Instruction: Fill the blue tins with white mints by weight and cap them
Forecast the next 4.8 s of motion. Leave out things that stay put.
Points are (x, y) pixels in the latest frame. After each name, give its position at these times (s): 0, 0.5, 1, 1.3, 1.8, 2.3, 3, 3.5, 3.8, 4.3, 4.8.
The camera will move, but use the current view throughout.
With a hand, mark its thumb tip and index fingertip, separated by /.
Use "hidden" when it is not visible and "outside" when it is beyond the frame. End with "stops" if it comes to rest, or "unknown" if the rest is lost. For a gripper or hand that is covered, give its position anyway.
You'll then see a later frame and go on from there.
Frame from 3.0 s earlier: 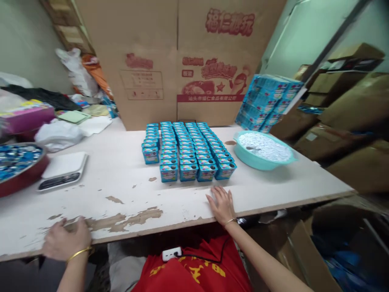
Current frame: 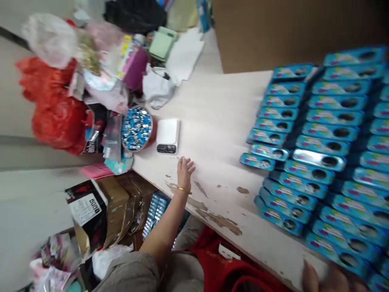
round metal bowl of blue caps: (137, 129) (134, 133) (126, 144) (146, 173) (188, 170) (188, 168) stops
handful of blue caps: hidden hidden hidden hidden hidden hidden (186, 166) (199, 172) (205, 199) (268, 252) (294, 244)
left hand: (182, 159)/(184, 156) (137, 146)/(143, 147) (133, 157)/(135, 154) (149, 196)/(146, 192) (180, 194)/(178, 186) (172, 185)/(174, 177) (167, 200)/(168, 195) (193, 219)/(193, 206) (200, 220)/(201, 210) (256, 249)/(264, 234) (266, 185)/(271, 182)

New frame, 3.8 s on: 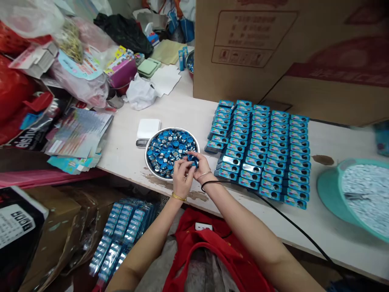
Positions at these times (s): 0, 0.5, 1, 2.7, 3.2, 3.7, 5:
handful of blue caps: (193, 162) (228, 176) (237, 170) (196, 205) hidden hidden (245, 143)
left hand: (194, 168)/(193, 163) (225, 168)/(227, 161) (223, 150)/(225, 150) (203, 168)/(198, 169) unknown
right hand: (190, 151)/(189, 154) (229, 159)/(222, 167) (234, 156)/(228, 163) (187, 196)/(184, 198) unknown

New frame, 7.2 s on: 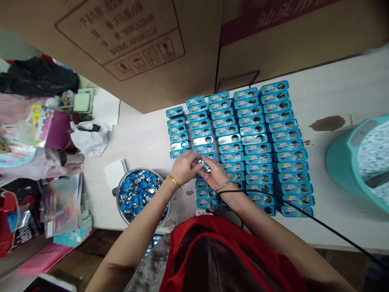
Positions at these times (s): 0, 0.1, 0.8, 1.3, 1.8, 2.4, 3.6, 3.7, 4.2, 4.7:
handful of blue caps: (205, 166) (205, 166) (202, 156) (201, 162) (199, 152) (199, 147) (199, 138) (200, 136) (200, 132) (205, 128)
left hand: (201, 163)/(200, 159) (200, 162)/(200, 161) (184, 138)/(178, 137) (199, 155)/(199, 155) (178, 130)/(176, 129) (196, 144)/(196, 141) (184, 124)/(185, 125) (175, 114)/(176, 115) (178, 112)/(172, 111) (203, 127)/(203, 130)
right hand: (202, 157)/(201, 156) (201, 156)/(201, 155) (200, 145)/(196, 149) (199, 146)/(196, 150) (195, 142)/(194, 144) (197, 135)/(196, 137) (196, 126)/(195, 126) (197, 125)/(195, 128) (203, 127)/(199, 125) (204, 116)/(204, 126)

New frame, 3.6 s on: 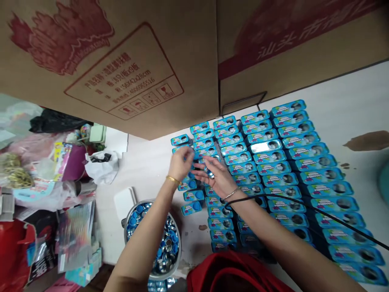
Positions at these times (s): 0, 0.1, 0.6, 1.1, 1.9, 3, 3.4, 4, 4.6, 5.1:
handful of blue caps: (209, 173) (210, 171) (210, 166) (216, 163) (225, 155) (227, 158) hidden hidden hidden hidden
left hand: (192, 154)/(194, 155) (182, 143)/(183, 144) (185, 138)/(179, 138) (213, 161)/(213, 163) (211, 126)/(204, 126) (214, 131)/(207, 131) (209, 151)/(212, 149) (215, 142)/(203, 139) (145, 288)/(148, 287) (164, 291)/(167, 289)
right hand: (205, 160)/(204, 158) (206, 159)/(204, 161) (213, 162)/(209, 158) (212, 151)/(214, 160) (225, 141)/(224, 151) (239, 138)/(222, 146) (236, 142)/(213, 145) (217, 171)/(212, 172) (165, 255)/(155, 233) (155, 246)/(152, 237)

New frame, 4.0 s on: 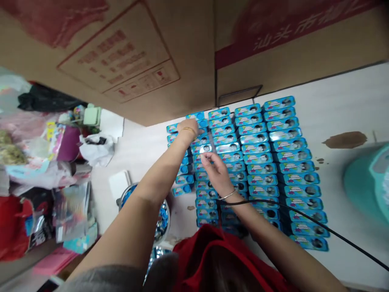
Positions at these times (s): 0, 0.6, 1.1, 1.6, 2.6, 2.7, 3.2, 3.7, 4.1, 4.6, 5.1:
handful of blue caps: hidden hidden (150, 216) (159, 214) (184, 208) (199, 199) (231, 182) (226, 184) (230, 174) (236, 168) (235, 177)
left hand: (208, 132)/(197, 128) (137, 252)/(139, 252) (153, 256)/(156, 254) (150, 236)/(150, 231) (163, 185)/(162, 184) (179, 164)/(179, 163) (206, 137)/(198, 136) (227, 168)/(231, 168) (202, 141)/(205, 141) (210, 144)/(201, 144) (233, 178)/(234, 175)
right hand: (205, 157)/(202, 158) (155, 229)/(147, 211) (147, 221)/(144, 214) unknown

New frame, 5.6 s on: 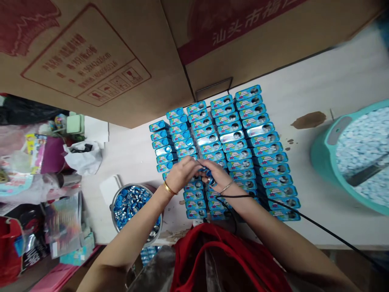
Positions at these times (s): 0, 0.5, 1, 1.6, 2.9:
handful of blue caps: (206, 174) (210, 163) (209, 168) (209, 178) (216, 196)
left hand: (199, 166)/(199, 166) (190, 149)/(188, 150) (194, 152)/(189, 155) (191, 158)/(190, 158) (197, 167)/(191, 168)
right hand: (199, 159)/(199, 162) (201, 164)/(202, 160) (201, 169)/(200, 159) (197, 179)/(201, 180) (213, 183)/(207, 180)

